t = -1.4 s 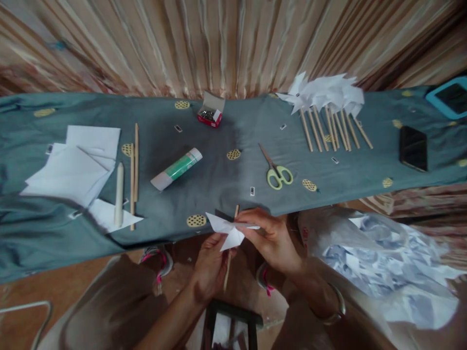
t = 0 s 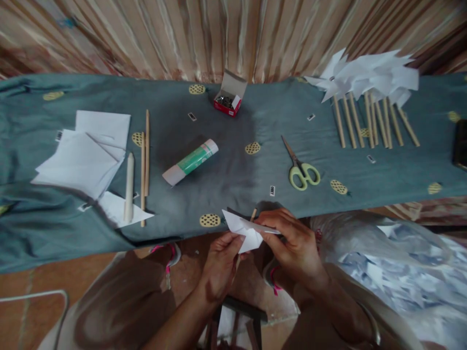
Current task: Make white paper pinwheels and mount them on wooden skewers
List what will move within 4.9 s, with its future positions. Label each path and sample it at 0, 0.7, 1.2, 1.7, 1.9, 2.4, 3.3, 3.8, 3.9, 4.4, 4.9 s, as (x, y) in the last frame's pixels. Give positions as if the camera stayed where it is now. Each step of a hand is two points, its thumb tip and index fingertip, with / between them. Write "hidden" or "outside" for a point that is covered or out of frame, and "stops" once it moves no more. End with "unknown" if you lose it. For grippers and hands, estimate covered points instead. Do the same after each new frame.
white paper pinwheel: (248, 230) (249, 230) (249, 227) (248, 227) (248, 227) (247, 228) (250, 224) (250, 222) (250, 221) (249, 217) hidden
wooden skewer: (242, 249) (242, 251) (242, 249) (242, 249) (241, 249) (243, 247) hidden hidden hidden (243, 262) (243, 284)
left hand: (251, 235)/(252, 236) (252, 234)/(251, 233) (253, 235)/(251, 235) (253, 235)/(250, 234) (249, 234)/(249, 235) (248, 235)/(249, 232) (249, 235)/(249, 235) (248, 234)/(249, 233) (250, 234)/(250, 231) (253, 238)/(248, 233) (258, 262)/(249, 243)
right hand: (261, 229)/(255, 228) (265, 228)/(259, 226) (266, 226)/(258, 224) (264, 226)/(256, 222) (265, 226)/(256, 222) (264, 227)/(256, 222) (259, 219)/(258, 223) (260, 219)/(257, 217) stops

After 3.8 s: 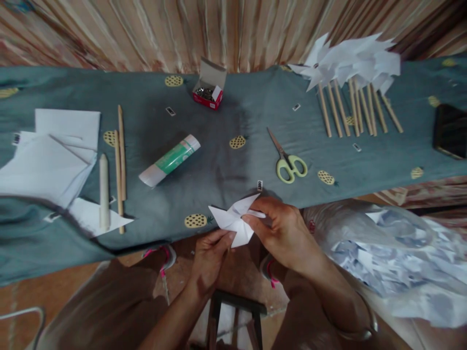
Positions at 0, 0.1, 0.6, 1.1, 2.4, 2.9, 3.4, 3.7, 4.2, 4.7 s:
white paper pinwheel: (238, 220) (238, 219) (236, 215) hidden (228, 216) (225, 214) (225, 214) (224, 215) (220, 216) (218, 218)
wooden skewer: hidden hidden (233, 262) (231, 286) hidden hidden hidden hidden hidden hidden
left hand: (236, 232)/(239, 230) (238, 232)/(239, 229) (241, 236)/(237, 231) (244, 262)/(237, 242) (239, 245)/(230, 219) (227, 231)/(226, 213) (227, 229)/(225, 212) (227, 231)/(226, 213) (229, 231)/(224, 216) (224, 226)/(219, 224)

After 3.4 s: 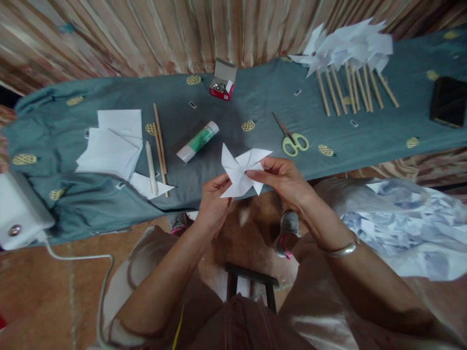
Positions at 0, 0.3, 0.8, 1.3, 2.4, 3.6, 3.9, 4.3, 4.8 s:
white paper pinwheel: (244, 171) (243, 172) (241, 171) (240, 172) (247, 176) (238, 179) (239, 179) (240, 182) (240, 183)
wooden skewer: hidden hidden hidden hidden (247, 222) (241, 227) (240, 227) (241, 230) (244, 229)
left hand: (247, 177)/(243, 173) (247, 177)/(244, 173) (248, 181)/(242, 177) (243, 181)/(239, 182) (257, 200)/(257, 202) (247, 201)/(250, 203) (248, 200)/(250, 202) (251, 203)/(251, 203) (251, 204)/(252, 204)
right hand: (246, 173)/(246, 172) (244, 173)/(246, 173) (240, 173)/(243, 178) (242, 172)/(243, 183) (249, 177)/(247, 175) (238, 180)/(241, 180) (239, 180)/(244, 182) (241, 182)/(246, 183) (244, 182)/(251, 185)

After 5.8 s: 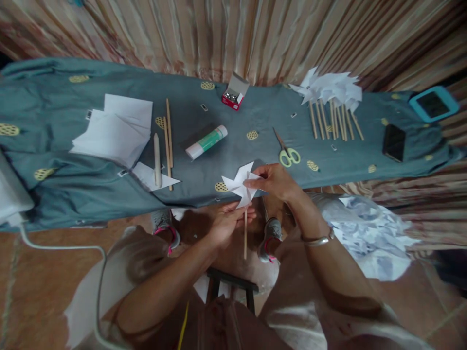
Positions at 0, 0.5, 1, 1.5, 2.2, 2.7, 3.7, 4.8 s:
white paper pinwheel: (242, 184) (243, 184) (244, 183) (244, 184) (245, 185) (246, 187) (247, 186) (254, 160)
wooden skewer: (245, 224) (244, 225) (244, 225) (246, 226) (247, 225) (252, 224) (253, 225) (250, 203)
left hand: (250, 205)/(252, 204) (249, 207)/(249, 205) (247, 205)/(251, 206) (247, 206)/(253, 208) (250, 206)/(253, 208) (254, 207)/(255, 207) (257, 207)/(255, 207) (263, 182)/(256, 183)
right hand: (244, 184)/(251, 186) (246, 186)/(249, 181) (245, 186)/(248, 181) (245, 187)/(250, 184) (246, 188)/(253, 177) (245, 193)/(252, 185) (247, 191)/(250, 184) (279, 162)/(273, 167)

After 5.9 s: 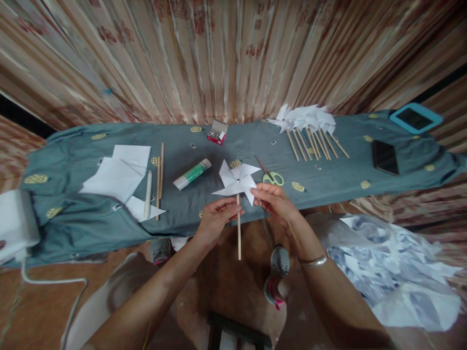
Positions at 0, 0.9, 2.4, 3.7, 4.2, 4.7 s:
white paper pinwheel: (238, 181) (241, 181) (247, 178) (242, 174) (240, 174) (250, 181)
left hand: (246, 206)/(239, 202) (248, 207)/(242, 202) (250, 212)/(243, 210) (247, 206)/(241, 206) (246, 206)/(240, 206) (252, 214)/(247, 214)
right hand: (250, 191)/(253, 196) (241, 196)/(246, 202) (266, 180)/(267, 182) (247, 193)/(250, 200) (253, 195)/(253, 202) (274, 172)/(269, 175)

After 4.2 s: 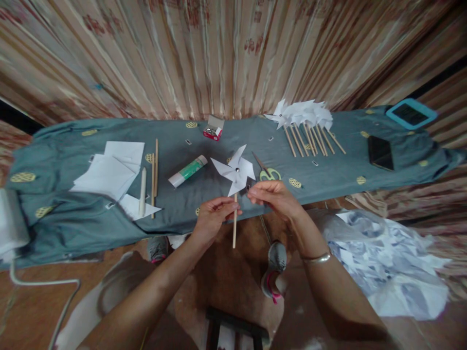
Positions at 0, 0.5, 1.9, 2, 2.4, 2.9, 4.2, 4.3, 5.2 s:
white paper pinwheel: (236, 170) (247, 177) (241, 174) (241, 174) (241, 173) (241, 173) (250, 181) (249, 181) (245, 177)
wooden skewer: (236, 209) (241, 218) (239, 212) (239, 212) (238, 211) (239, 211) (244, 220) (244, 220) (241, 215)
left hand: (242, 203)/(237, 203) (249, 211)/(244, 211) (246, 207)/(240, 206) (245, 207)/(239, 206) (246, 206)/(239, 205) (246, 207)/(240, 206) (252, 214)/(246, 213) (252, 214)/(246, 213) (249, 210)/(243, 210)
right hand: (249, 191)/(250, 198) (271, 168)/(265, 171) (256, 181)/(257, 186) (255, 182)/(256, 186) (252, 186)/(254, 189) (248, 189)/(250, 194) (263, 177)/(262, 184) (262, 177)/(263, 185) (255, 182)/(254, 185)

